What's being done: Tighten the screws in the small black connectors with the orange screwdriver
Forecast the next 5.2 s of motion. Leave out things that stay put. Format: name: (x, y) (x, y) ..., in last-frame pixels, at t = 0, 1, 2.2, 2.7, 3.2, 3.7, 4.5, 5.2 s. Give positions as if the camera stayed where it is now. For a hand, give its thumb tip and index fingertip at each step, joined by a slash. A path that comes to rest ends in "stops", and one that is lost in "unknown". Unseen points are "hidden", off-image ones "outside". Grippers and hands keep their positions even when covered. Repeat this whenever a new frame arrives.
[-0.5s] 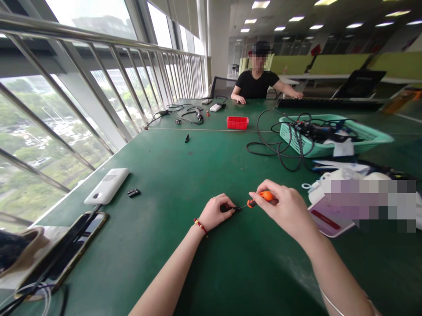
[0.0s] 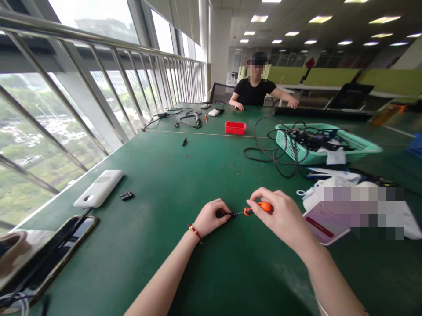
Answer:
orange screwdriver: (254, 210) (253, 215) (238, 208) (238, 208) (239, 211) (245, 205) (240, 209) (241, 210)
small black connector: (226, 214) (225, 215) (228, 215) (226, 217) (229, 219) (231, 219) (220, 218) (151, 227)
left hand: (228, 218)/(230, 218) (228, 218)/(230, 218) (229, 217)/(231, 216) (229, 219)/(229, 217) (230, 222)/(230, 221) (230, 223)/(232, 224) (220, 223)/(220, 223) (154, 230)/(150, 225)
right hand: (248, 204)/(252, 205) (246, 212)/(247, 214) (235, 218)/(234, 216) (235, 219)/(232, 215) (237, 221)/(234, 218) (243, 218)/(238, 211) (240, 219)/(236, 216) (242, 218)/(237, 217)

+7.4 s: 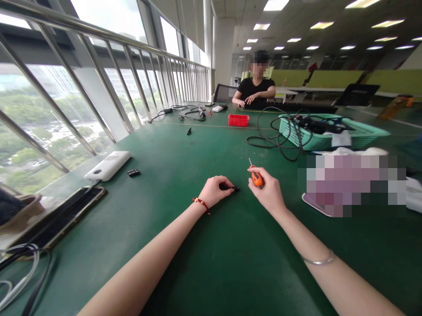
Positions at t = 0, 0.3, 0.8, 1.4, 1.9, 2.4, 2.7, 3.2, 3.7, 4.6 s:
orange screwdriver: (255, 173) (268, 166) (260, 173) (259, 175) (256, 176) (256, 174) (255, 175) (256, 174) (256, 178) (255, 179)
right hand: (250, 180)/(248, 172) (268, 154)/(269, 160) (258, 163)/(261, 169) (255, 164)/(255, 170) (251, 170)/(254, 164) (251, 168)/(255, 165) (250, 169)/(254, 165) (251, 169)/(255, 164) (247, 167)/(257, 164) (246, 168)/(252, 173)

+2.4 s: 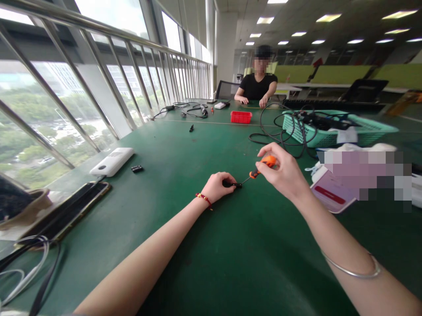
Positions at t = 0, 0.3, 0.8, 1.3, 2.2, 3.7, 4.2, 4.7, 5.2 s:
right hand: (254, 164)/(259, 160) (254, 165)/(257, 160) (254, 164)/(259, 159) (251, 162)/(260, 159) (249, 163)/(256, 169) (255, 167)/(258, 175) stops

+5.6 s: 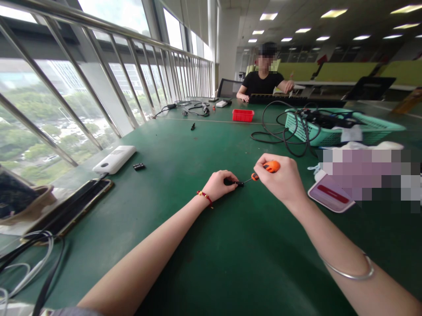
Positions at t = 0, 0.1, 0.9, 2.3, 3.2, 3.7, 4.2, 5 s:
orange screwdriver: (260, 173) (261, 173) (262, 171) (241, 177) stops
right hand: (257, 167)/(260, 174) (257, 167)/(260, 174) (259, 163)/(260, 170) (240, 184)/(239, 182) stops

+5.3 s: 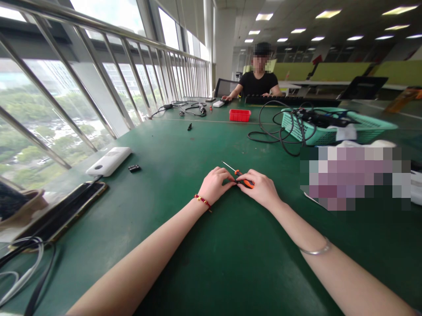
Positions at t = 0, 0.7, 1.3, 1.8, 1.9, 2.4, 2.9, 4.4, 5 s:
orange screwdriver: (240, 176) (240, 176) (242, 176) (242, 174) (243, 173) (241, 176) (262, 164) (254, 168) (254, 168)
small black connector: (235, 183) (236, 182) (235, 182) (236, 182) (236, 182) (235, 182) (235, 186) (135, 189) (232, 197)
left hand: (235, 183)/(234, 184) (237, 185)/(234, 182) (234, 185)/(234, 184) (235, 184)/(235, 184) (235, 185)/(235, 184) (235, 184)/(236, 184) (235, 193)/(235, 193) (135, 195)/(134, 194) (233, 202)/(234, 202)
right hand: (240, 185)/(237, 181) (240, 183)/(238, 181) (241, 182)/(238, 181) (243, 179)/(239, 181) (243, 180)/(239, 180) (240, 185)/(237, 182) (260, 170)/(255, 168) (255, 173)/(250, 173) (255, 173)/(250, 173)

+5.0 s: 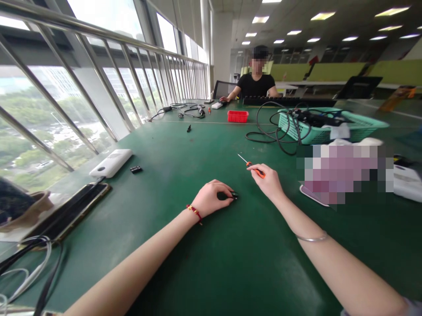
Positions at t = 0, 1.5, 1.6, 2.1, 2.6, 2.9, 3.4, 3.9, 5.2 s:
orange screwdriver: (252, 167) (251, 168) (251, 168) (259, 165) (266, 165) (262, 169) (259, 170) (257, 172) (253, 171)
small black connector: (231, 195) (154, 188) (154, 188) (241, 192) (233, 189) stops
left hand: (231, 200)/(233, 200) (157, 189)/(154, 186) (157, 189)/(155, 187) (242, 193)/(245, 192) (235, 192)/(239, 190) stops
right hand: (253, 172)/(248, 171) (251, 172)/(246, 172) (251, 173)/(247, 171) (255, 171)/(255, 163) (260, 159)/(263, 163) (258, 158)/(264, 164) (255, 161)/(261, 166) (252, 165)/(255, 160) (246, 169)/(253, 154)

